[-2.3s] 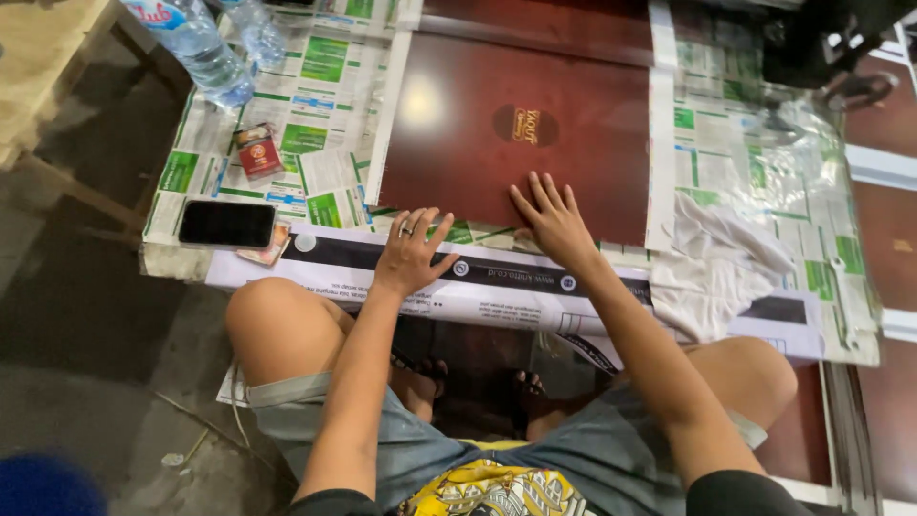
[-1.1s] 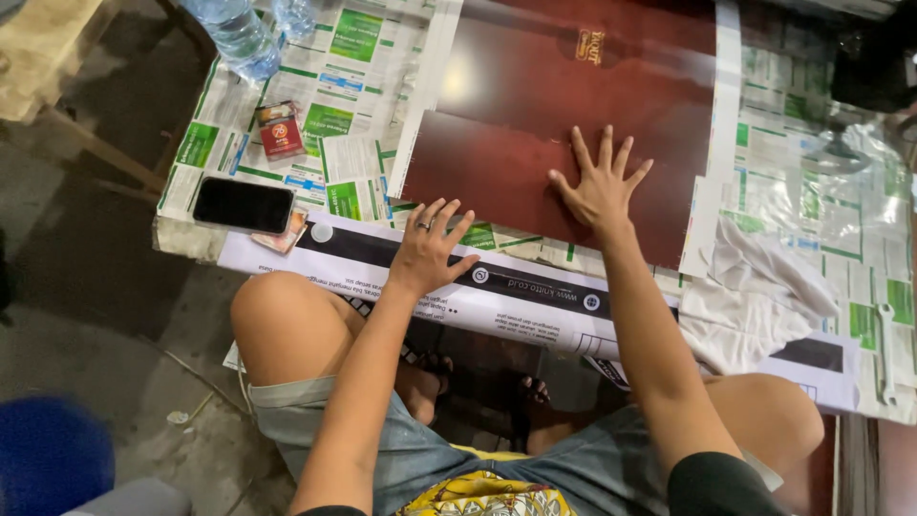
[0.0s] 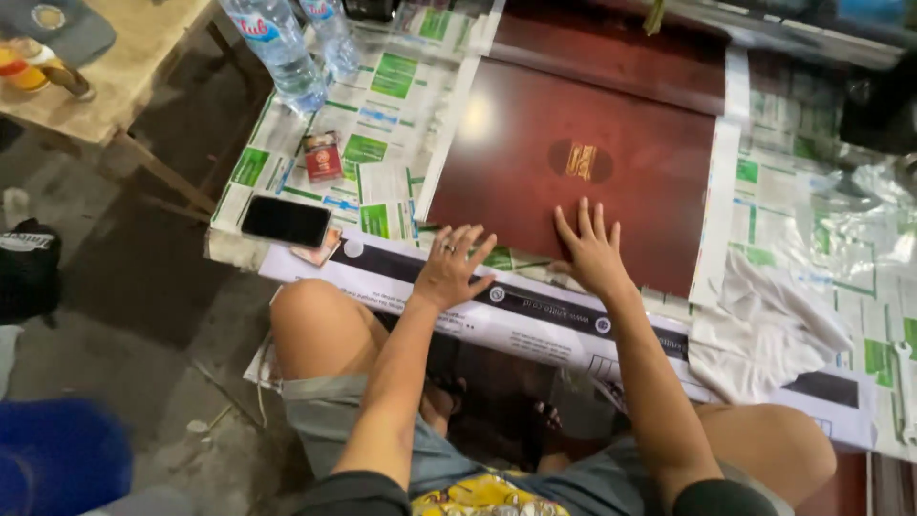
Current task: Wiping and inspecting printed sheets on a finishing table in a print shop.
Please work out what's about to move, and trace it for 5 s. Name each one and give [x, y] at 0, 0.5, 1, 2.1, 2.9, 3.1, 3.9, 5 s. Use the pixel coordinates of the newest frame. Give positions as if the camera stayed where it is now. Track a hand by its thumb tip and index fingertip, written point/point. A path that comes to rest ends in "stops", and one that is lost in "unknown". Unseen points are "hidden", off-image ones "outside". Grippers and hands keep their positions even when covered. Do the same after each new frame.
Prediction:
maroon printed sheet: [577, 165] [589, 142] [593, 135] [604, 55] [614, 58] hidden hidden hidden
maroon printed sheet: hidden hidden hidden [578, 167] [585, 151] [595, 134] [599, 84] hidden
right hand: [548, 271]/[559, 214] [576, 232]/[577, 207] [552, 245]/[576, 207] [575, 151]/[604, 116] [573, 241]/[571, 208] [610, 201]/[615, 182] [574, 196]/[597, 157] [558, 257]/[577, 207]

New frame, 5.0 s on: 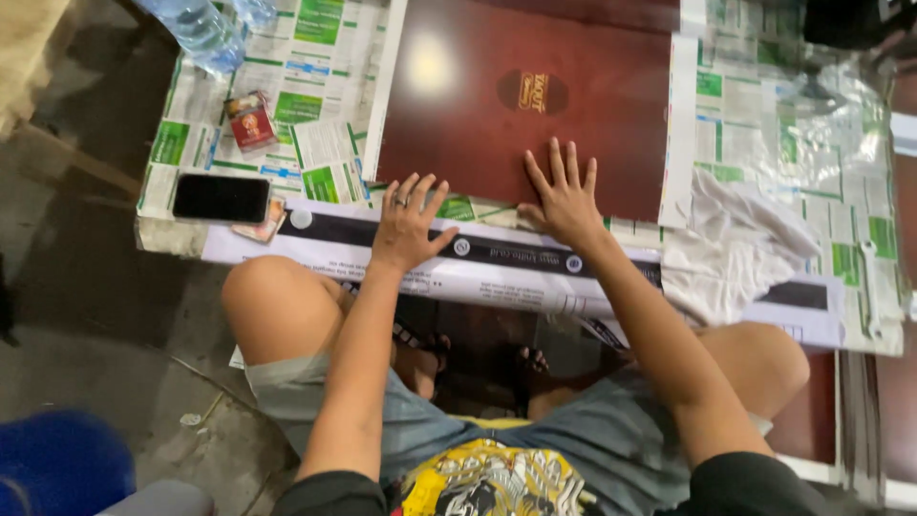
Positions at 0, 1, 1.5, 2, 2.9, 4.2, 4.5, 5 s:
maroon printed sheet: [530, 97] [531, 37] outside outside hidden hidden hidden hidden
maroon printed sheet: hidden hidden [518, 114] [518, 114] [530, 79] [537, 6] [542, 7] hidden
maroon printed sheet: hidden hidden hidden hidden hidden [525, 105] [525, 105] [527, 85]
right hand: [517, 210]/[529, 153] [517, 169]/[541, 122] [524, 126]/[546, 79] [524, 104]/[550, 55] [541, 182]/[533, 161] [525, 96]/[550, 51] [508, 153]/[537, 97] [532, 173]/[535, 139]

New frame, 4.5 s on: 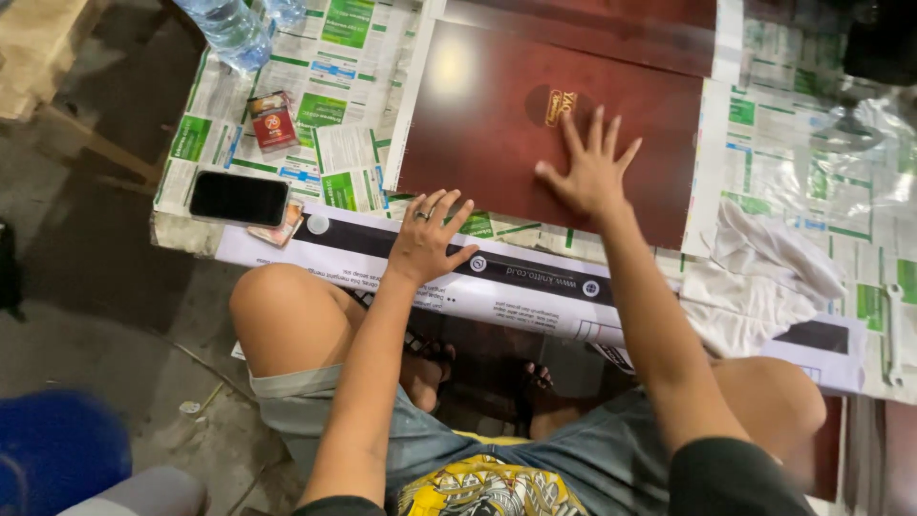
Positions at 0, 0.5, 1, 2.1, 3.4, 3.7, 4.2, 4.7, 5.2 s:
maroon printed sheet: [556, 118] [561, 102] [569, 83] [580, 11] hidden hidden hidden hidden hidden
maroon printed sheet: hidden hidden hidden [555, 121] [568, 86] [578, 43] [579, 13] [583, 13] hidden
maroon printed sheet: hidden hidden hidden hidden hidden hidden [552, 125] [552, 125] [559, 107]
right hand: [534, 168]/[568, 112] [559, 192]/[565, 157] [532, 214]/[563, 167] [553, 108]/[581, 63] [531, 222]/[558, 176] [542, 173]/[574, 126] [547, 130]/[575, 84] [542, 137]/[574, 87] [556, 211]/[553, 166]

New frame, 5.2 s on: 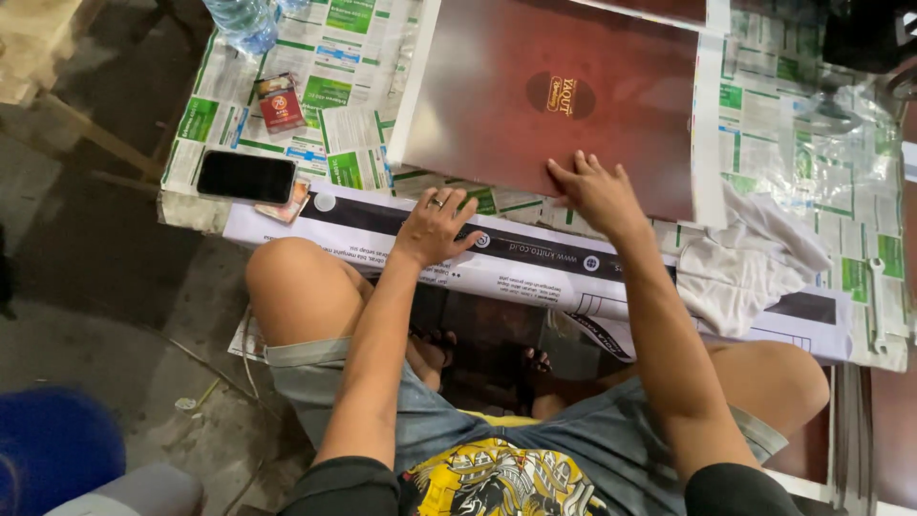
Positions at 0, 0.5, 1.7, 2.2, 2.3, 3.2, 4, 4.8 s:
maroon printed sheet: [559, 97] [563, 84] [570, 2] outside outside hidden hidden hidden
maroon printed sheet: hidden hidden [554, 106] [554, 106] [557, 99] [570, 41] [576, 14] outside
maroon printed sheet: hidden hidden hidden hidden hidden hidden [552, 122] [556, 93]
right hand: [553, 202]/[550, 159] [525, 218]/[550, 173] [543, 108]/[566, 66] [533, 211]/[558, 156] [543, 202]/[556, 152] [548, 166]/[575, 119] [556, 116]/[581, 72] [556, 197]/[558, 152]

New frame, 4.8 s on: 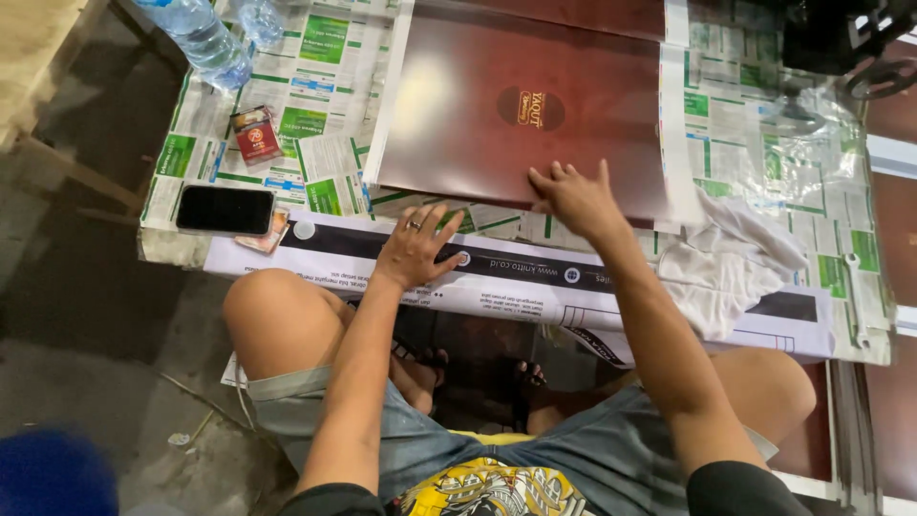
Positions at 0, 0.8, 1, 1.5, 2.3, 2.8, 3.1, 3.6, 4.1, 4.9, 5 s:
maroon printed sheet: [527, 110] [537, 60] [536, 43] [538, 28] [544, 10] hidden hidden hidden hidden hidden hidden
maroon printed sheet: hidden hidden [515, 139] [515, 139] [521, 118] [514, 100] [521, 71] [526, 19] [530, 13] hidden hidden
maroon printed sheet: hidden hidden hidden hidden hidden hidden hidden [518, 135] [518, 135] [531, 98] [527, 99]
right hand: [534, 212]/[533, 167] [516, 184]/[540, 136] [516, 167]/[540, 120] [518, 132]/[541, 90] [522, 220]/[528, 162] [509, 228]/[526, 183] [509, 198]/[534, 150] [515, 142]/[537, 98] [514, 126]/[539, 83] [538, 192]/[543, 171] [518, 223]/[524, 184]

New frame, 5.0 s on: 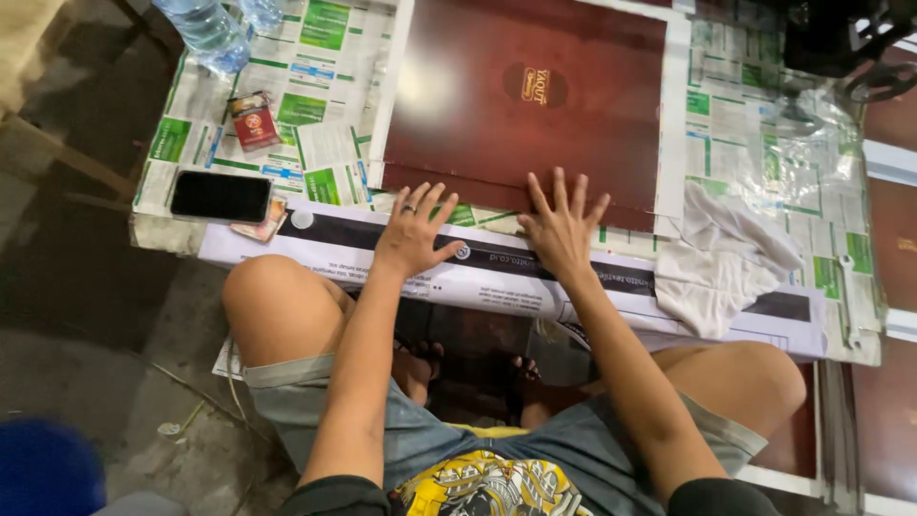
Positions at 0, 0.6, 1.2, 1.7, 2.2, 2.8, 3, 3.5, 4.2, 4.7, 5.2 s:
maroon printed sheet: [533, 89] [538, 44] [542, 25] [548, 16] hidden hidden hidden hidden hidden hidden hidden
maroon printed sheet: hidden hidden [527, 124] [527, 124] [527, 124] [545, 92] [542, 83] [533, 58] [537, 43] hidden hidden
maroon printed sheet: hidden hidden hidden hidden hidden hidden hidden [531, 116] [531, 116] [531, 116] [538, 83]
left hand: [464, 244]/[453, 195] [463, 248]/[453, 200] [462, 248]/[453, 202] [461, 246]/[453, 198] [445, 246]/[442, 203] [450, 236]/[441, 196] [455, 234]/[451, 188] [460, 236]/[449, 191] [462, 236]/[449, 191] [461, 233]/[450, 190] [464, 242]/[460, 202]
right hand: [518, 216]/[526, 176] [524, 167]/[548, 124] [528, 129]/[551, 89] [530, 119]/[559, 79] [507, 225]/[523, 167] [528, 181]/[527, 148] [513, 208]/[536, 162] [526, 167]/[549, 124] [535, 114]/[560, 75] [515, 226]/[530, 163] [558, 162]/[560, 138]

